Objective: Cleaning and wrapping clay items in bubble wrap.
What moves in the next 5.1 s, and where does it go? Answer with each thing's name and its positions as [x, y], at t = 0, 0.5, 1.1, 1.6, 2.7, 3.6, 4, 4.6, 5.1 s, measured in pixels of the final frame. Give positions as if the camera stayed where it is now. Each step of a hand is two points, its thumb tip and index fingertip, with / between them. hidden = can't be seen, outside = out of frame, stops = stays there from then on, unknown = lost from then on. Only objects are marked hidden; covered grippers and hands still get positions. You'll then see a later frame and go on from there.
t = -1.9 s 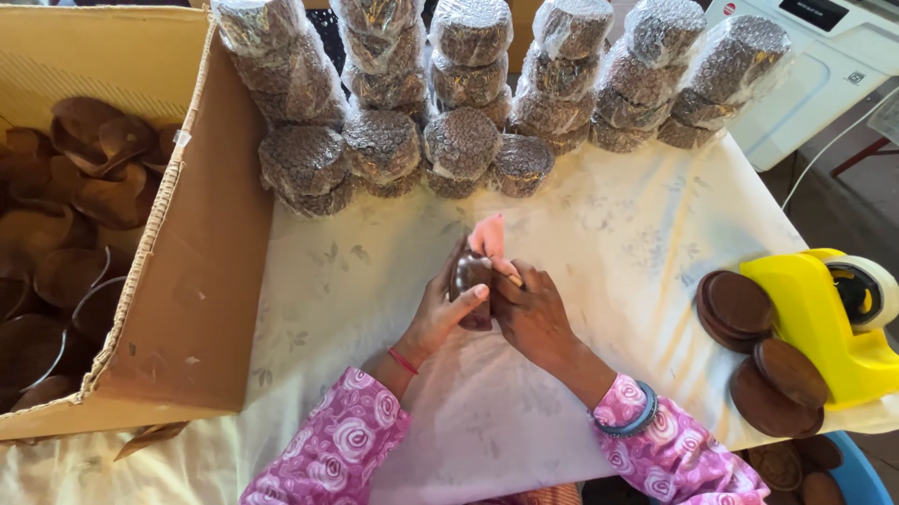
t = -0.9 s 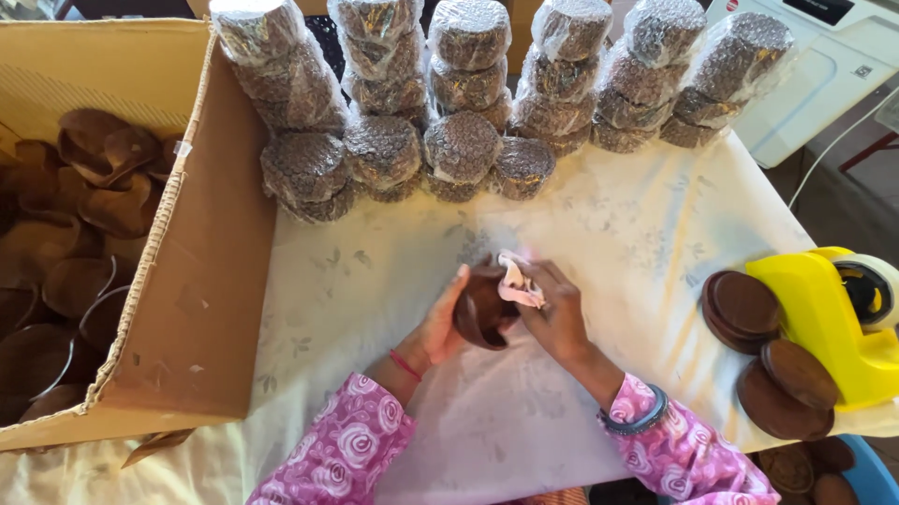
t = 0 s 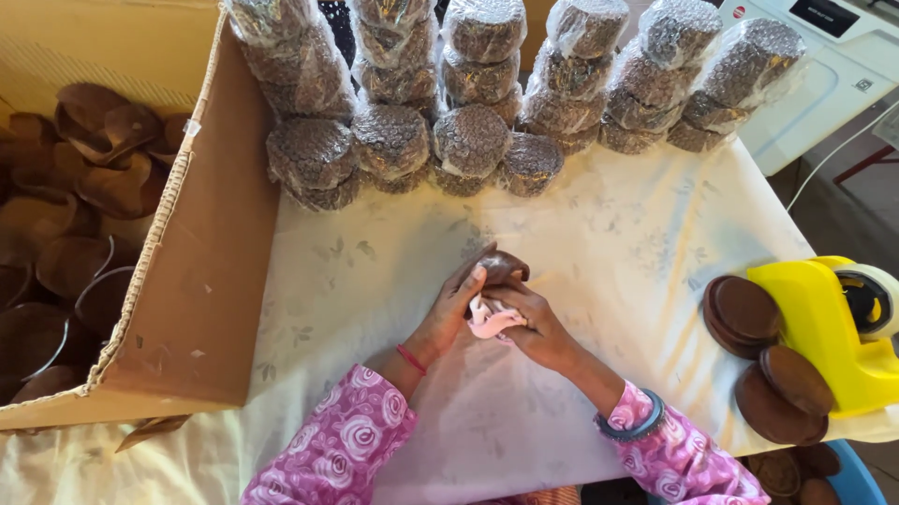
pink cloth: [493, 320] [492, 313] [497, 323] [487, 326] [495, 325] [510, 312] [510, 311] [499, 343] [494, 335]
left hand: [478, 268]/[507, 258] [474, 265]/[495, 247] [481, 271]/[495, 243] [480, 271]/[491, 241] [481, 274]/[491, 241] [488, 281]/[487, 241] [487, 278]/[489, 238] [477, 264]/[499, 247] [474, 265]/[490, 243]
right hand: [508, 326]/[487, 292] [506, 322]/[493, 293] [495, 327]/[487, 310] [496, 336]/[481, 309] [502, 312]/[502, 296] [520, 293]/[514, 281] [516, 299]/[514, 285] [520, 331]/[494, 315] [491, 331]/[482, 312]

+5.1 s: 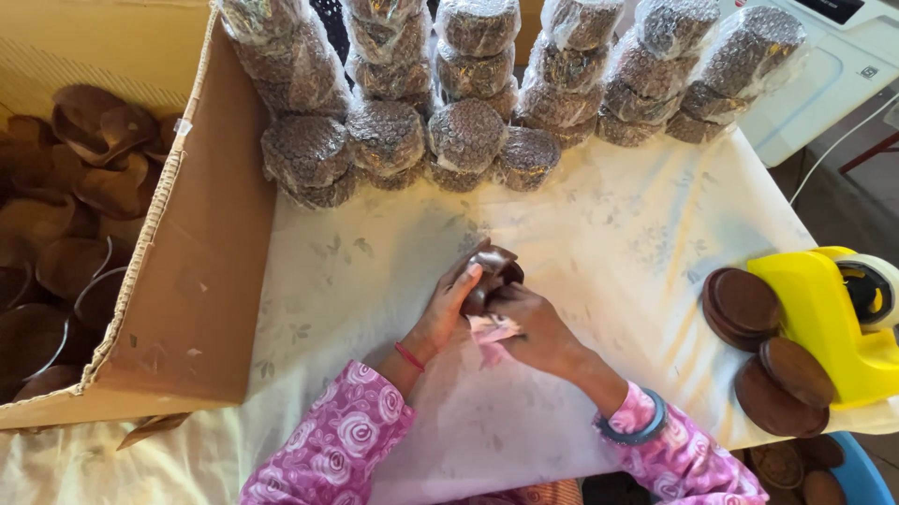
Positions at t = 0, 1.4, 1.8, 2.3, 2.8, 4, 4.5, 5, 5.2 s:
brown notched clay bowl: [490, 276] [519, 259] stops
pink cloth: [493, 334] [509, 325] [539, 307] [563, 339] [556, 328] [472, 345] [464, 346] [473, 354] [473, 353]
left hand: [473, 264]/[489, 242] [406, 299]/[411, 276] [488, 388]/[482, 293] [439, 329]/[442, 311] [428, 323]/[431, 303] [406, 391]/[407, 364] [479, 396]/[481, 343] [477, 365]/[481, 342] [471, 353]/[474, 337]
right hand: [490, 330]/[481, 311] [560, 262]/[530, 250] [616, 243]/[597, 241] [690, 311]/[693, 298] [592, 384]/[584, 337] [597, 375]/[585, 340] [575, 316]/[567, 293] [595, 357]/[594, 339] [580, 350]/[573, 310]

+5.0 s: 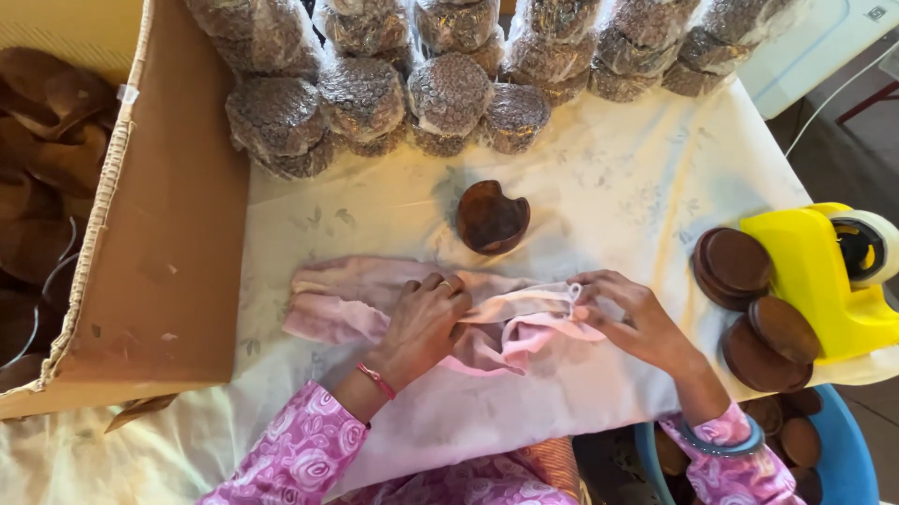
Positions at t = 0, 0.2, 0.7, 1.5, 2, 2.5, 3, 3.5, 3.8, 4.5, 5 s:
pink cloth: [457, 317] [456, 316] [465, 307] [473, 305] [466, 308] [460, 312] [474, 319] [458, 299] [456, 285] [457, 304] [496, 295]
left hand: [461, 328]/[465, 305] [453, 317]/[456, 301] [439, 322]/[458, 292] [457, 340]/[465, 308] [444, 332]/[460, 306] [422, 319]/[425, 299] [379, 300]/[378, 282] [337, 260]/[330, 254] [331, 286]/[340, 279] [364, 319]/[359, 267] [359, 297]/[352, 305]
right hand: [581, 318]/[580, 300] [566, 311]/[559, 270] [603, 294]/[606, 251] [675, 327]/[678, 285] [568, 282]/[559, 252] [593, 311]/[597, 285] [579, 354]/[575, 335] [576, 290]/[571, 271] [584, 282]/[578, 270] [551, 299]/[556, 257] [643, 281]/[644, 272]

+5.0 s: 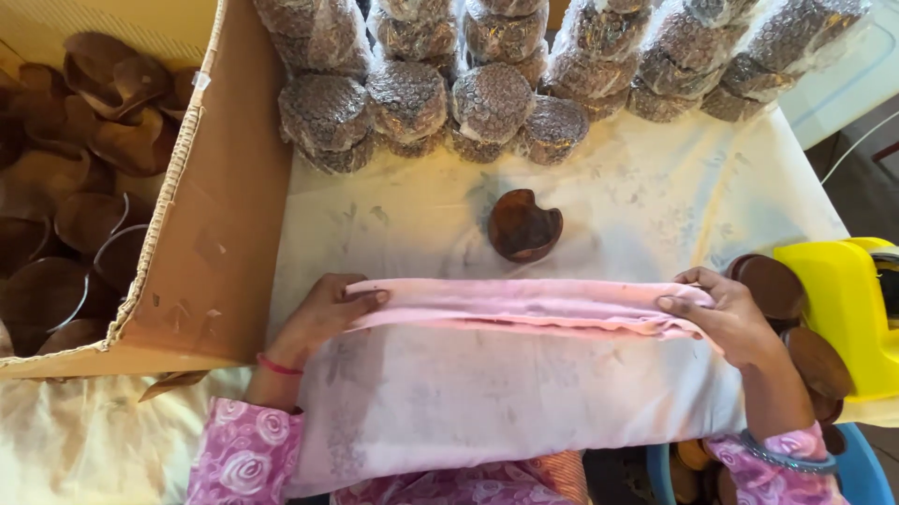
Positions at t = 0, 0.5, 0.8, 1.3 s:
pink cloth: [517, 306] [472, 305] [440, 316] [436, 312]
left hand: [383, 299]/[375, 307] [389, 286]/[377, 294] [363, 263]/[390, 278] [403, 302]/[390, 259]
right hand: [665, 301]/[665, 292] [546, 289]/[547, 262] [449, 284]/[438, 254] [478, 320]/[469, 277]

